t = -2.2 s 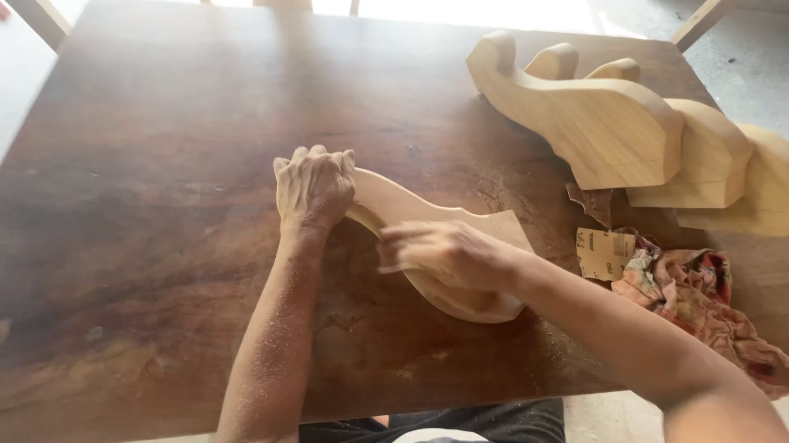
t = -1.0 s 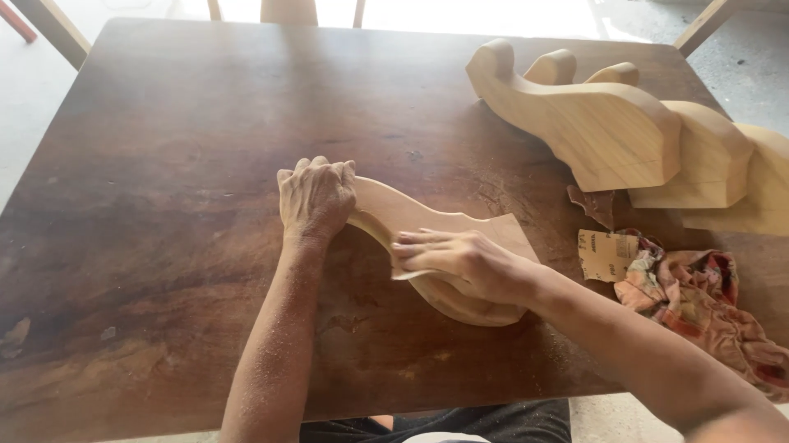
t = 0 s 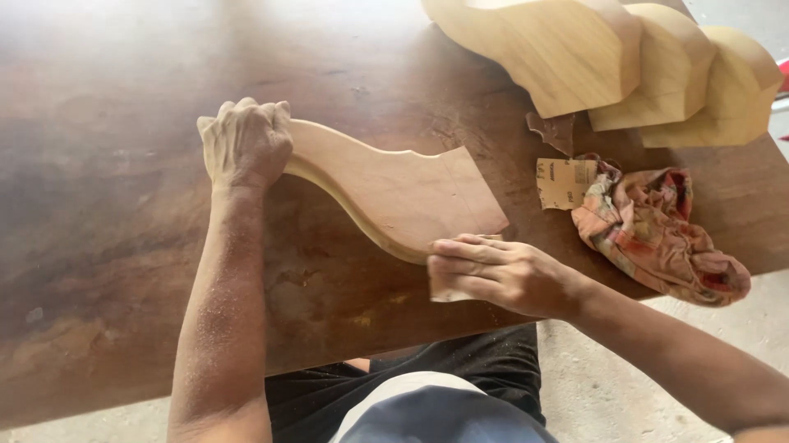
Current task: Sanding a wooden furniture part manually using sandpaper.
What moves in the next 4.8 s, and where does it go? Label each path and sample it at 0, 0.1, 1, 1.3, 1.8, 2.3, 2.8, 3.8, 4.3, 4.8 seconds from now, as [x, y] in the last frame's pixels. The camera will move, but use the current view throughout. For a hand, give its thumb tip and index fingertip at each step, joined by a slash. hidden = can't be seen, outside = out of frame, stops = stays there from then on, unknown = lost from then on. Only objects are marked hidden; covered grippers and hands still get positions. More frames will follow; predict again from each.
curved wooden furniture leg: [376, 191] [374, 185] [372, 188] [382, 179] [383, 175] [383, 172] [378, 179] [376, 193] [380, 190] [383, 192]
small folded sandpaper piece: [446, 283] [390, 270] [476, 259] [368, 232] [375, 222] [380, 221] [388, 206] [407, 197] [428, 192] [447, 183]
left hand: [282, 104]/[275, 131] [283, 102]/[278, 121] [284, 101]/[278, 118] [292, 95]/[284, 114] [294, 98]/[284, 114] [298, 100]/[288, 116] stops
right hand: [458, 276]/[438, 272] [417, 270]/[406, 268] [484, 265]/[464, 261] [395, 232]/[372, 221] [388, 234]/[379, 221] [390, 231]/[378, 219] [409, 211]/[383, 205] [423, 196]/[404, 186] [442, 197]/[424, 189] [466, 188]/[448, 177]

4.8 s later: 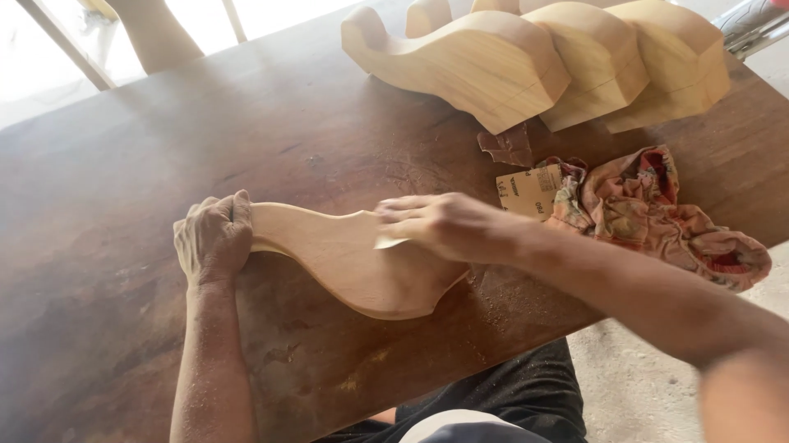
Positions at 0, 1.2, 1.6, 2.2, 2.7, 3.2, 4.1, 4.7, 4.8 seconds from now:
curved wooden furniture leg: [345, 252] [344, 253] [351, 255] [347, 252] [340, 255] [336, 252] [341, 270] [340, 260] [339, 263]
small folded sandpaper piece: [388, 237] [348, 225] [389, 218] [342, 215] [310, 240] [303, 230] [321, 261] [386, 307] [430, 315]
left hand: [242, 192]/[241, 209] [240, 193]/[240, 210] [238, 194]/[239, 211] [235, 194]/[236, 208] [235, 195]/[235, 212] [227, 198]/[229, 213] [240, 201]/[242, 215] [235, 205]/[237, 214] [234, 206]/[236, 222]
right hand: [409, 237]/[387, 231] [366, 221]/[346, 221] [399, 224]/[383, 214] [360, 216]/[343, 209] [331, 240]/[304, 228] [319, 235]/[299, 226] [348, 257]/[320, 255] [406, 300]/[380, 290] [444, 308]/[419, 301]

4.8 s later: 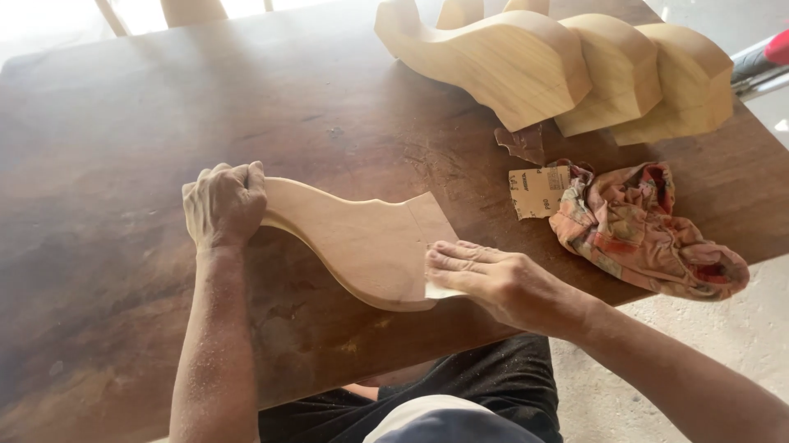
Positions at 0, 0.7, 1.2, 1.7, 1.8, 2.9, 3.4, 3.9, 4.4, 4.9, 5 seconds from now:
curved wooden furniture leg: [348, 235] [369, 236] [359, 246] [356, 253] [360, 250] [358, 240] [358, 244] [372, 241] [390, 244] [396, 239] [398, 238]
small folded sandpaper piece: [439, 285] [380, 225] [324, 281] [340, 267] [347, 248] [360, 192] [349, 200] [321, 284] [274, 296] [379, 232] [377, 237]
left hand: [256, 163]/[253, 181] [283, 234]/[249, 220] [344, 373]/[266, 313] [375, 373]/[277, 314] [383, 372]/[294, 310] [394, 360]/[302, 303] [394, 361]/[298, 306] [346, 371]/[268, 293] [270, 327]/[262, 284] [377, 244]/[378, 216] [375, 262]/[375, 220]
right hand: [452, 281]/[430, 271] [416, 235]/[392, 223] [346, 275]/[321, 271] [364, 260]/[338, 251] [365, 233]/[346, 225] [364, 191]/[357, 184] [359, 209]/[348, 201] [336, 289]/[324, 273] [360, 177]/[367, 169] [397, 141]/[412, 133] [402, 140]/[415, 132]

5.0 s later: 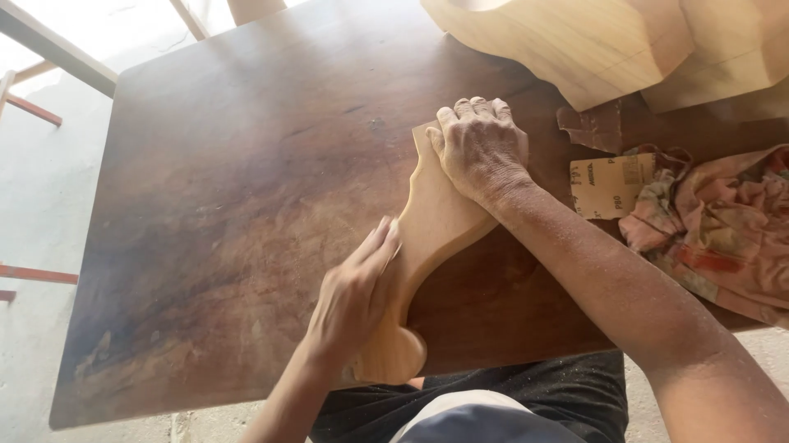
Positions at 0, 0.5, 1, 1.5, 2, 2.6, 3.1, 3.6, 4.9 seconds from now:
small folded sandpaper piece: [393, 240] [396, 235] [400, 238] [395, 276] [365, 329] [345, 331] [345, 346] [329, 314] [381, 271]
left hand: [390, 266]/[391, 222] [391, 265]/[394, 224] [391, 269]/[398, 233] [394, 302]/[393, 267] [366, 355]/[363, 317] [342, 357]/[351, 318] [337, 367]/[343, 331] [330, 332]/[330, 305] [379, 304]/[381, 269]
right hand: [431, 130]/[448, 119] [432, 128]/[449, 119] [434, 126]/[452, 122] [434, 134]/[453, 131] [431, 130]/[451, 130] [433, 129]/[455, 127] [409, 152]/[445, 120] [410, 147]/[449, 117] [404, 156]/[441, 125]

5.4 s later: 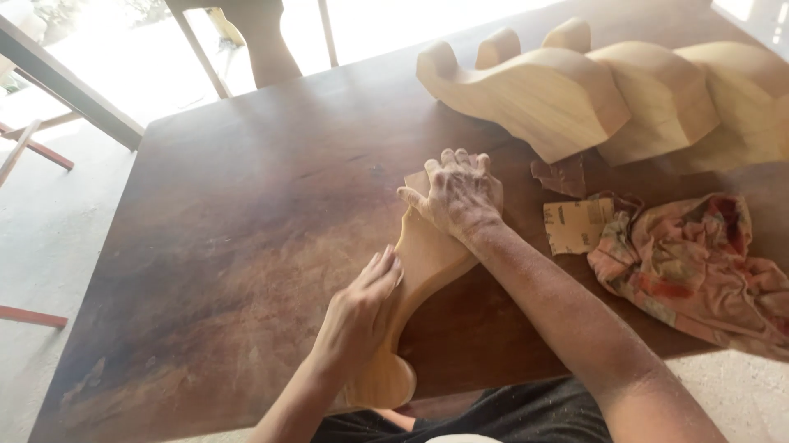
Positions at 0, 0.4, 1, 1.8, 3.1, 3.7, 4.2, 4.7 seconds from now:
small folded sandpaper piece: [397, 271] [402, 252] [399, 270] [384, 339] [412, 301] [411, 291] [416, 281] [412, 281]
left hand: [387, 294]/[397, 262] [396, 266]/[402, 241] [394, 287]/[399, 261] [375, 345]/[392, 320] [406, 307]/[427, 278] [411, 310]/[438, 284] [414, 299]/[441, 273] [411, 301]/[436, 275]
right hand: [399, 194]/[433, 171] [399, 194]/[434, 172] [400, 192]/[434, 168] [400, 194]/[433, 176] [434, 166]/[434, 159] [425, 179]/[434, 170] stops

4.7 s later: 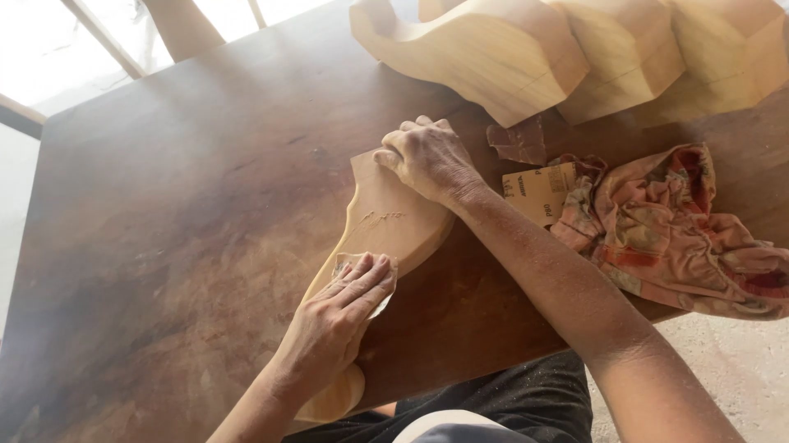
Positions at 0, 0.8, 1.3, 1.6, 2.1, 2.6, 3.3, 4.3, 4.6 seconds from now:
curved wooden furniture leg: [376, 249] [371, 249] [368, 250] [370, 247] [364, 249] [358, 252] [323, 275] [314, 271] [342, 311]
small folded sandpaper piece: [366, 281] [384, 233] [390, 251] [345, 283] [306, 340] [352, 221] [279, 319] [253, 353] [394, 229]
left hand: [368, 303]/[392, 271] [384, 251]/[404, 221] [388, 260]/[410, 231] [352, 303]/[375, 272] [299, 365]/[322, 314] [349, 241]/[353, 216] [335, 407]/[198, 362] [304, 375]/[188, 334] [286, 416]/[231, 409]
right hand: [377, 159]/[391, 149] [376, 157]/[386, 146] [373, 156]/[384, 146] [372, 156]/[384, 144] [378, 155]/[391, 146] [376, 154]/[381, 138] [301, 301]/[282, 277] [268, 344]/[244, 340] [395, 236]/[379, 211]

